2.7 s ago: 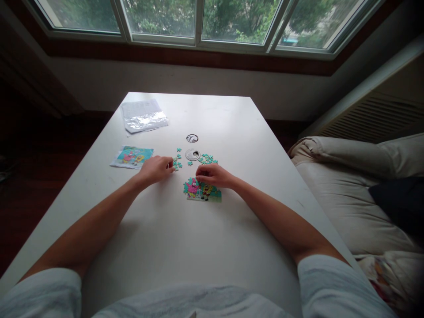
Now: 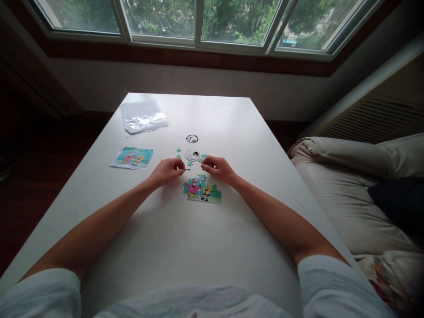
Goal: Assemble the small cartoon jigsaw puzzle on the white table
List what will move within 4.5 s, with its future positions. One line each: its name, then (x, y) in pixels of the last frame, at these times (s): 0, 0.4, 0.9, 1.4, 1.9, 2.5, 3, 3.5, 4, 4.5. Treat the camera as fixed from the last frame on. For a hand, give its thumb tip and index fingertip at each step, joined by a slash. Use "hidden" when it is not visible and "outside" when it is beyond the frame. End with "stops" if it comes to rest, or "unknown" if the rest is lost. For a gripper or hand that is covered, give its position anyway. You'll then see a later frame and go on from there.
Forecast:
teal puzzle piece: (187, 170) (194, 171) (200, 169) (203, 173) (201, 173) (204, 176) (203, 175) hidden hidden hidden
left hand: (183, 171)/(184, 171) (193, 173)/(191, 173) (199, 193)/(200, 194) (193, 207)/(204, 192) (193, 208)/(204, 191) (193, 206)/(201, 192) (192, 206)/(200, 194) (194, 206)/(199, 195) (192, 210)/(200, 196) (193, 218)/(200, 200)
right hand: (202, 166)/(203, 168) (197, 171)/(198, 172) (202, 166)/(204, 167) (204, 174)/(205, 174) (203, 175)/(203, 176) (205, 176)/(205, 176) (205, 177)/(205, 177) (205, 178)/(206, 178) (204, 174)/(207, 174) (214, 156)/(214, 158)

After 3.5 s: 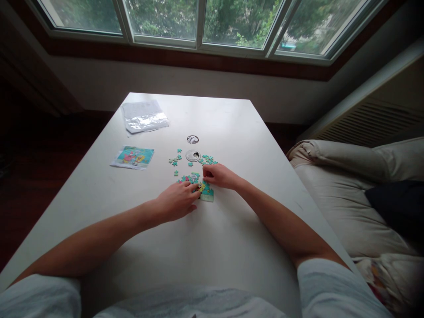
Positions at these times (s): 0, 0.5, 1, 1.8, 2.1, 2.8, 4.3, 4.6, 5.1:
partly assembled cartoon puzzle: (197, 188) (198, 190) (197, 194) (197, 195) stops
teal puzzle piece: hidden hidden hidden hidden (215, 161) (213, 178) (190, 180) stops
left hand: (195, 206)/(200, 196) (193, 211)/(202, 197) (194, 219)/(201, 201) (184, 167)/(185, 155) (185, 167)/(186, 154) (189, 175)/(191, 175) (196, 216)/(203, 206) stops
right hand: (206, 179)/(207, 179) (205, 175)/(208, 175) (215, 157)/(216, 159) (211, 161)/(202, 157) (219, 163)/(214, 164) (215, 180)/(217, 180) (193, 178)/(191, 180) stops

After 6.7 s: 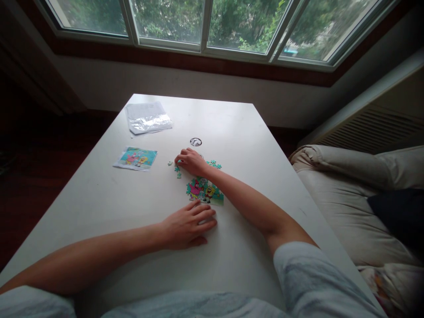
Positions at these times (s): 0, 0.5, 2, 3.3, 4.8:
teal puzzle piece: hidden (178, 165) (193, 169) (199, 180) (199, 184)
left hand: (206, 243)/(216, 225) (206, 231)/(215, 220) (178, 175)/(183, 174) (187, 188)/(188, 188) (191, 210)/(189, 204)
right hand: (178, 163)/(176, 163) (180, 164)/(179, 164) (195, 170)/(195, 170) (202, 184)/(201, 184) (200, 187)/(200, 187)

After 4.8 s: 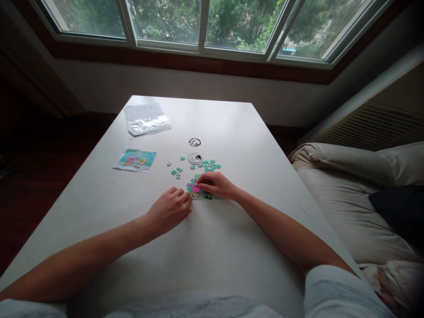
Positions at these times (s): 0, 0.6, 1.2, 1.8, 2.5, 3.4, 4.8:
partly assembled cartoon puzzle: (202, 189) (201, 191) (200, 190) (197, 190) (198, 194) (194, 200) (194, 200)
left hand: (190, 209)/(188, 203) (192, 208)/(188, 207) (200, 217)/(203, 200) (194, 209)/(199, 201) (195, 208)/(198, 204) (182, 180)/(184, 172) (192, 188)/(198, 171)
right hand: (199, 186)/(199, 187) (212, 165)/(212, 167) (216, 164)/(215, 166) (221, 183)/(218, 179) (222, 176)/(219, 174) (211, 175)/(208, 161) (217, 164)/(212, 162)

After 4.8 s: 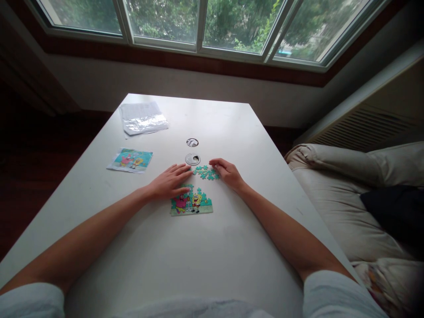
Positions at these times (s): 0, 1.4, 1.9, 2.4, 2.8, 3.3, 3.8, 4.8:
pale green puzzle piece: hidden hidden hidden hidden hidden (172, 172) (173, 180) (174, 200)
left hand: (190, 190)/(195, 173) (171, 168)/(174, 169) (172, 170)/(176, 169) (175, 173)/(177, 174) (173, 172)/(175, 174) (173, 170)/(173, 171) (170, 177)/(173, 181) (166, 207)/(164, 205)
right hand: (215, 165)/(210, 164) (214, 168)/(210, 167) (213, 169)/(209, 168) (213, 170)/(209, 169) (213, 170)/(209, 170) (212, 171)/(208, 171) (212, 170)/(208, 171) (204, 182)/(201, 183)

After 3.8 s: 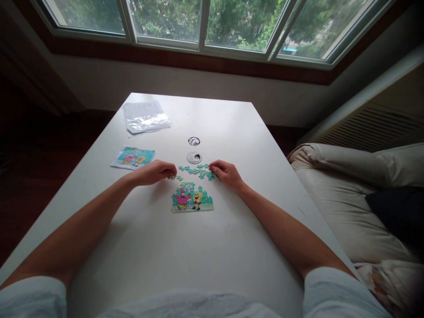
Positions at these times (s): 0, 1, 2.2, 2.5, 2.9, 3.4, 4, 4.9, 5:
pale green puzzle piece: (174, 177) (176, 195) (174, 196) (174, 196) (176, 195) hidden hidden hidden hidden
teal puzzle piece: hidden (170, 177) (170, 177) (170, 177) (170, 177) (170, 177) (170, 177) (178, 183) (179, 183)
left hand: (172, 174)/(174, 178) (168, 202)/(166, 201) (170, 209)/(166, 203) (169, 205)/(166, 203) (170, 202)/(167, 203) (172, 201)/(169, 204) (171, 203)/(169, 206) (179, 183)/(172, 186) (179, 184)/(172, 186)
right hand: (213, 168)/(209, 168) (205, 178)/(202, 180) (197, 204)/(192, 195) (197, 204)/(192, 196) (198, 203)/(194, 196) (202, 187)/(202, 187) (220, 161)/(219, 164) (219, 169)/(216, 169) (217, 173)/(213, 173)

